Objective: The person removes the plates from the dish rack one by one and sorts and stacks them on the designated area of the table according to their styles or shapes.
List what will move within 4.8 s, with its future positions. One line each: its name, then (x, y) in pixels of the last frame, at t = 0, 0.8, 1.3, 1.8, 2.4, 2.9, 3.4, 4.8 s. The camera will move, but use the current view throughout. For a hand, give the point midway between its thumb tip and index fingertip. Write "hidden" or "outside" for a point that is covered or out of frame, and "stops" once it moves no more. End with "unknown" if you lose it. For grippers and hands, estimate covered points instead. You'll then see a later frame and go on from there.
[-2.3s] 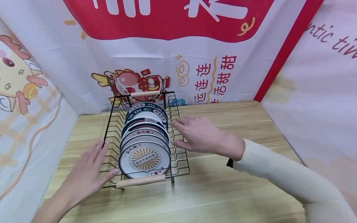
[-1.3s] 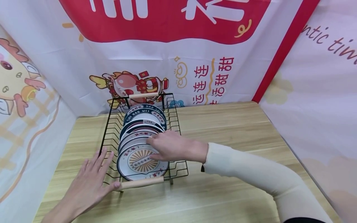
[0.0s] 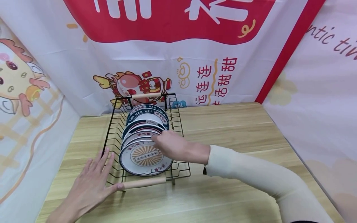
white plate with orange sunburst: (146, 157) (163, 126) (188, 110) (209, 106) (213, 113) (206, 118) (203, 120) (201, 121)
right hand: (151, 145) (176, 118) (201, 106) (220, 105) (222, 115) (215, 120) (211, 123) (212, 124)

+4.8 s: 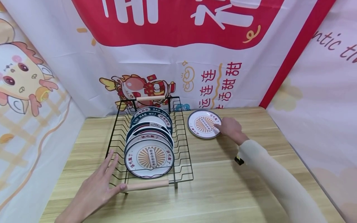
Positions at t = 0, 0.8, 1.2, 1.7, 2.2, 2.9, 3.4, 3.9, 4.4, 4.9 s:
white plate with orange sunburst: (150, 158) (150, 158) (150, 158) (150, 158) (149, 157) (149, 158) (149, 158) (149, 158) (150, 157) (153, 149)
right hand: (215, 127) (174, 126) (159, 132) (149, 143) (148, 145) (148, 145) (151, 146) (151, 146) (153, 147) (159, 140)

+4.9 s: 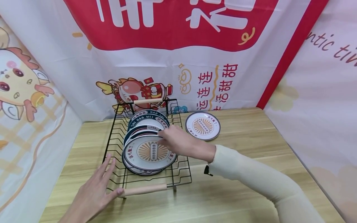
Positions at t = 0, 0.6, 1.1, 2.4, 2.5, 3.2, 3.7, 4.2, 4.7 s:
white plate with orange sunburst: (150, 152) (158, 133) (178, 113) (203, 111) (205, 111) (209, 117) (208, 120) (205, 125) (201, 126)
right hand: (156, 143) (167, 126) (189, 109) (213, 108) (215, 109) (219, 116) (219, 120) (216, 126) (214, 126)

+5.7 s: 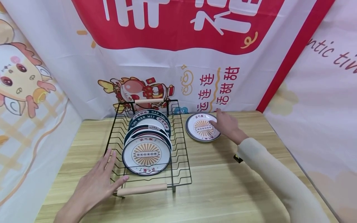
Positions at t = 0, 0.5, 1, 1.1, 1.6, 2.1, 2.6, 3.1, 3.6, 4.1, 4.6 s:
white plate with orange sunburst: (146, 155) (146, 155) (146, 155) (146, 155) (146, 155) (146, 155) (146, 155) (146, 154) (145, 150) (146, 129) (164, 102)
right hand: (211, 116) (178, 116) (156, 129) (153, 131) (145, 142) (145, 142) (145, 142) (146, 143) (147, 140) (152, 120) (173, 93)

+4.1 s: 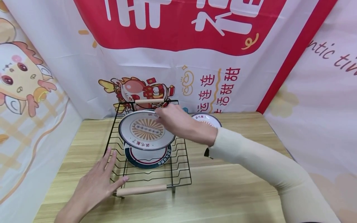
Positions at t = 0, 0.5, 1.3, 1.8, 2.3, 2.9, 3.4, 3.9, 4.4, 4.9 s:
white plate with orange sunburst: (147, 129) (165, 102) (210, 92) (218, 110) (215, 120) (211, 123) (208, 125) (205, 126) stops
right hand: (152, 120) (174, 94) (218, 88) (225, 105) (222, 116) (220, 121) (218, 125) (216, 127) (214, 129) (214, 130)

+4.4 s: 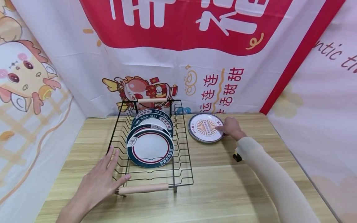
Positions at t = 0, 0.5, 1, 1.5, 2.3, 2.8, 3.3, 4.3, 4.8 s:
right hand: (216, 129) (216, 130) (216, 130) (218, 123) (189, 117) (165, 126) (152, 135) stops

